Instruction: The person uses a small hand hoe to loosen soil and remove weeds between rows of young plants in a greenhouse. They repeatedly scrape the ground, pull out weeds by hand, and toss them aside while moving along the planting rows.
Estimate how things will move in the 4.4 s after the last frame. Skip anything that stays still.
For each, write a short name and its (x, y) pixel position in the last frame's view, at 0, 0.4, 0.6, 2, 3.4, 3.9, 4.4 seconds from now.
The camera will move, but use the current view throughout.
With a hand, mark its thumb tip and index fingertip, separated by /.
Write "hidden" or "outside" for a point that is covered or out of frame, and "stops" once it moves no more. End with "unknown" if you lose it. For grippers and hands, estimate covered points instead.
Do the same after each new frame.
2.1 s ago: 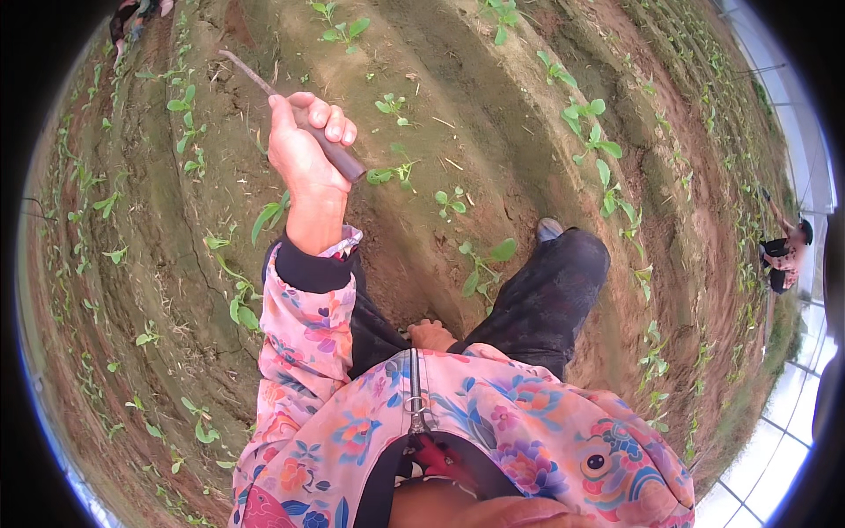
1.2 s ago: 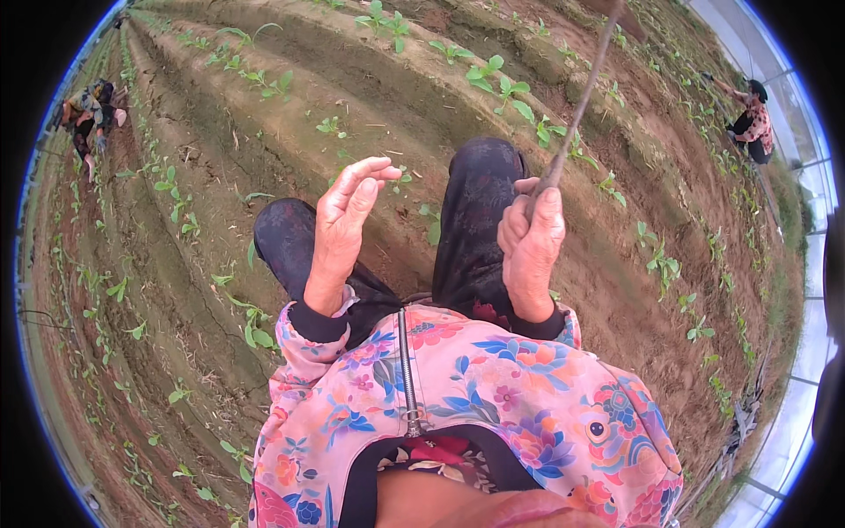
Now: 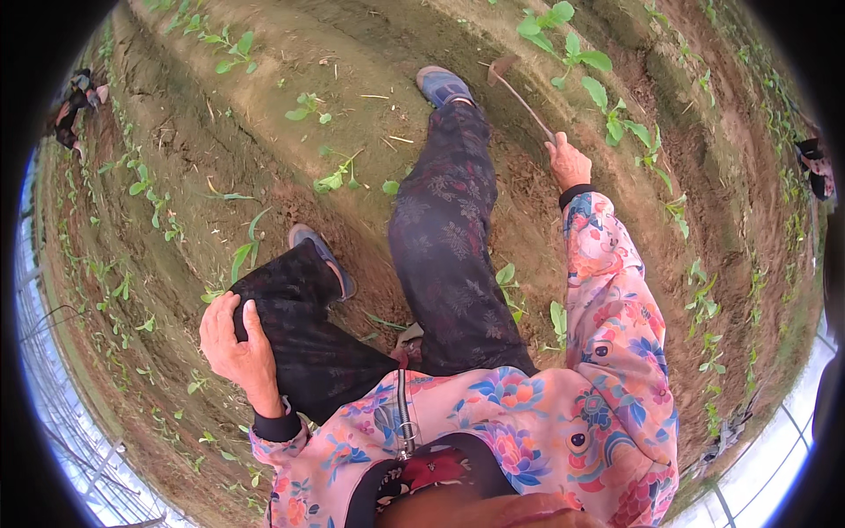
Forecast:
small hand hoe: (527, 107) (547, 135) (564, 151) (624, 242) (575, 57) (441, 87) (439, 21)
left hand: (244, 305)/(233, 298) (243, 305)/(231, 298) (245, 301)/(232, 294) (248, 310)/(228, 305) (158, 204)/(165, 193) (209, 206)/(204, 202) (241, 192)/(231, 189)
right hand: (548, 144)/(560, 144) (571, 173)/(582, 174) (586, 184)/(598, 183) (632, 271)/(640, 273) (607, 109)/(598, 114) (456, 101)/(451, 92) (462, 35)/(459, 23)

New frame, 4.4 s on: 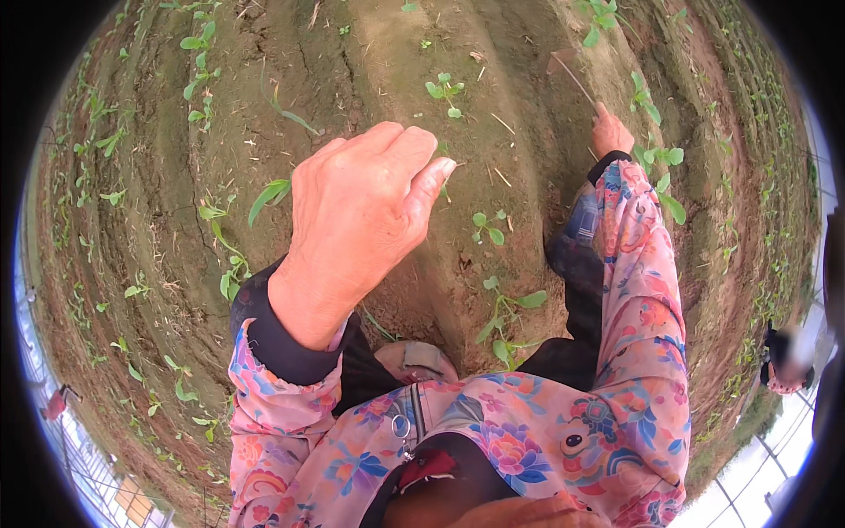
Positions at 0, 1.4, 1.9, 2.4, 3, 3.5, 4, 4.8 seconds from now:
small hand hoe: (585, 92) (458, 65) (334, 137) (229, 195) (200, 197) (201, 199) (207, 191) (155, 284)
grassy weed with broad long blades: (271, 195) (271, 195) (271, 195) (271, 195) (328, 177) (310, 180) (305, 126) (625, 168)
grassy weed with thin long blades: (288, 112) (288, 112) (288, 112) (288, 112) (288, 112) (288, 112) (318, 97) (634, 152)
left hand: (432, 165)/(423, 153) (494, 239)/(483, 225) (314, 286)/(297, 278) (236, 192)/(251, 187) (212, 196)/(228, 184) (215, 200)/(230, 188) (222, 192)/(236, 181) (118, 279)/(136, 241)
right hand: (595, 119)/(598, 106) (502, 138)/(500, 104) (343, 161)/(345, 155) (319, 160)/(322, 174) (307, 181)/(314, 190) (275, 158)/(280, 154) (308, 120)/(312, 120) (608, 155)/(614, 148)

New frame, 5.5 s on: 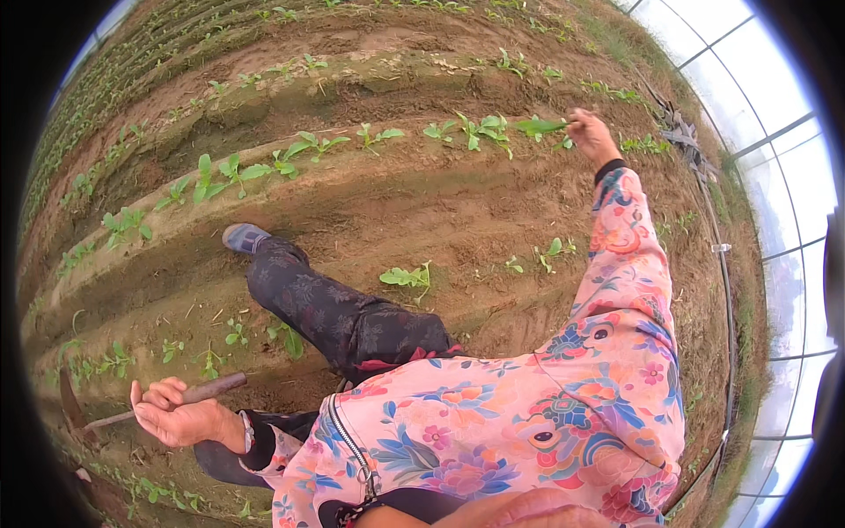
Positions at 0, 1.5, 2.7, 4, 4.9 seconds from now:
small hand hoe: (139, 412) (181, 367) (156, 373) (166, 413) (218, 412)
left hand: (132, 410)/(134, 381) (236, 452)/(238, 455) (285, 394)/(287, 394) stops
right hand: (592, 108)/(583, 109) (200, 365)/(198, 360) (166, 369)/(160, 365) (175, 411)/(167, 407) (234, 410)/(227, 407)

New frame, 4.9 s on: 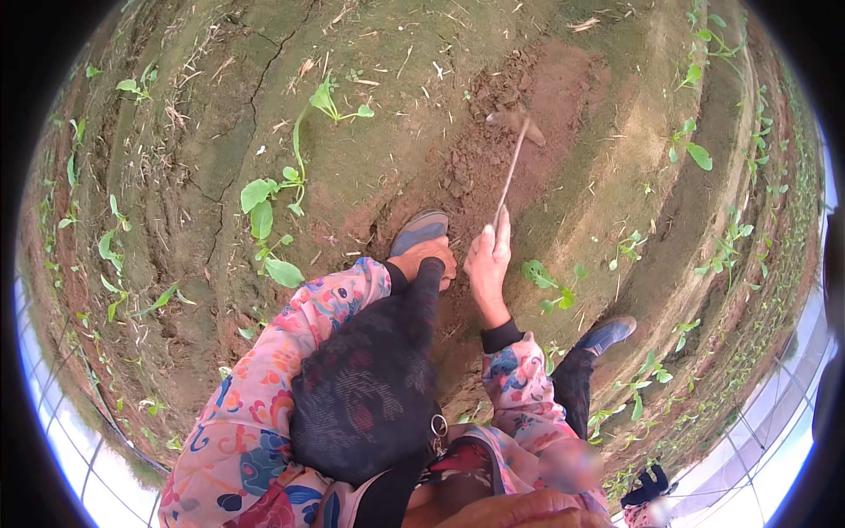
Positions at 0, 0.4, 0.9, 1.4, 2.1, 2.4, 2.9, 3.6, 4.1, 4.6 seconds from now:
small hand hoe: (507, 185) (510, 75) (479, 139) (468, 153) (405, 115) (426, 125) (502, 171) (497, 204) (449, 160) (408, 127)
right hand: (488, 227)/(500, 205) (505, 94)/(488, 88) (475, 179)/(452, 172) (463, 208)/(454, 195) (422, 155)/(428, 135) (443, 173)/(448, 151) (494, 205)/(502, 190) (479, 253)/(494, 233) (454, 218)/(460, 193) (434, 164)/(431, 145)

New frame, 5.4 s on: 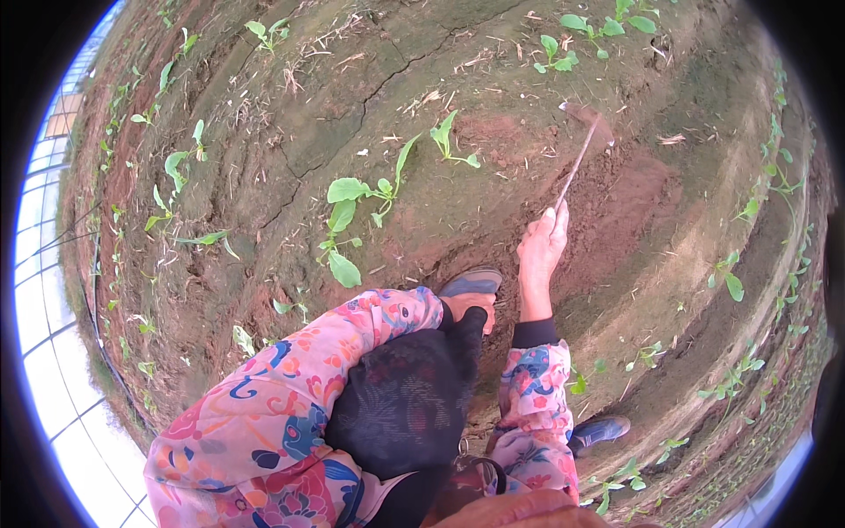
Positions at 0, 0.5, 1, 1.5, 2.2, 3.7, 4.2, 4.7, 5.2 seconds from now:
small hand hoe: (572, 176) (559, 161) (499, 243) (481, 272) (464, 286) (435, 191) (458, 226) (449, 211) (451, 209)
left hand: (487, 313)/(484, 320) (483, 334)/(482, 328) (488, 328)/(495, 318) (421, 344)/(431, 337) (322, 286)/(321, 266) (373, 236)/(376, 227) (377, 240)/(380, 234) (381, 260)/(384, 246) (376, 305)/(378, 290)
right hand: (546, 211)/(554, 197) (541, 203)/(546, 188) (487, 305)/(494, 287) (481, 317)/(486, 301) (476, 351)/(481, 330) (445, 236)/(452, 218) (473, 271)/(478, 248) (467, 254)/(471, 231) (473, 252)/(476, 232)

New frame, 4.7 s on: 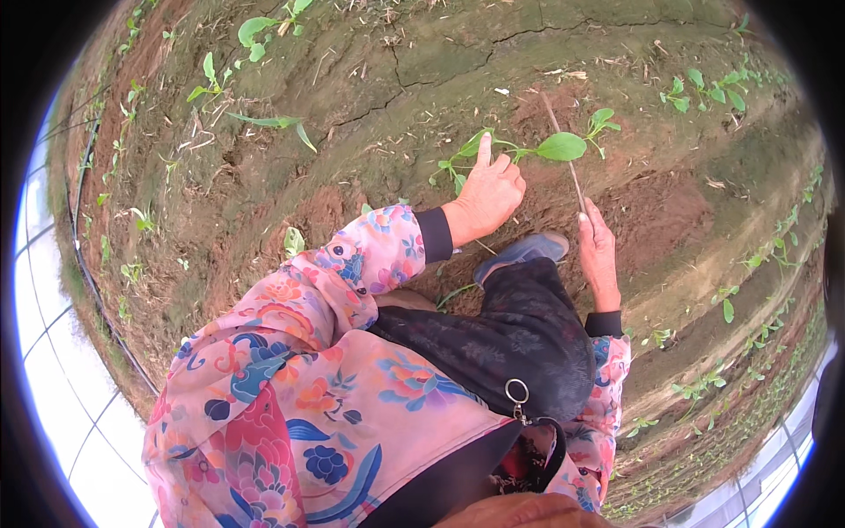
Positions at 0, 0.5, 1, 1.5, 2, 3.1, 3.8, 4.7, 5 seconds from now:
small hand hoe: (574, 176) (568, 173) (577, 204) (578, 213) (647, 234) (456, 108) (411, 135) (341, 186) (331, 196)
left hand: (502, 195)/(508, 184) (498, 236)/(504, 223) (523, 441)/(545, 433) (523, 431)/(551, 436) (596, 308)/(603, 303) (442, 122)/(442, 133) (391, 149)/(393, 161) (327, 201)/(333, 210) (313, 213)/(317, 223)
right hand: (582, 216)/(583, 198) (580, 215)/(580, 199) (579, 251)/(589, 227) (554, 274)/(561, 259) (633, 293)/(642, 271) (602, 358)/(630, 332) (598, 354)/(618, 327) (590, 350)/(602, 323) (587, 347)/(599, 320)

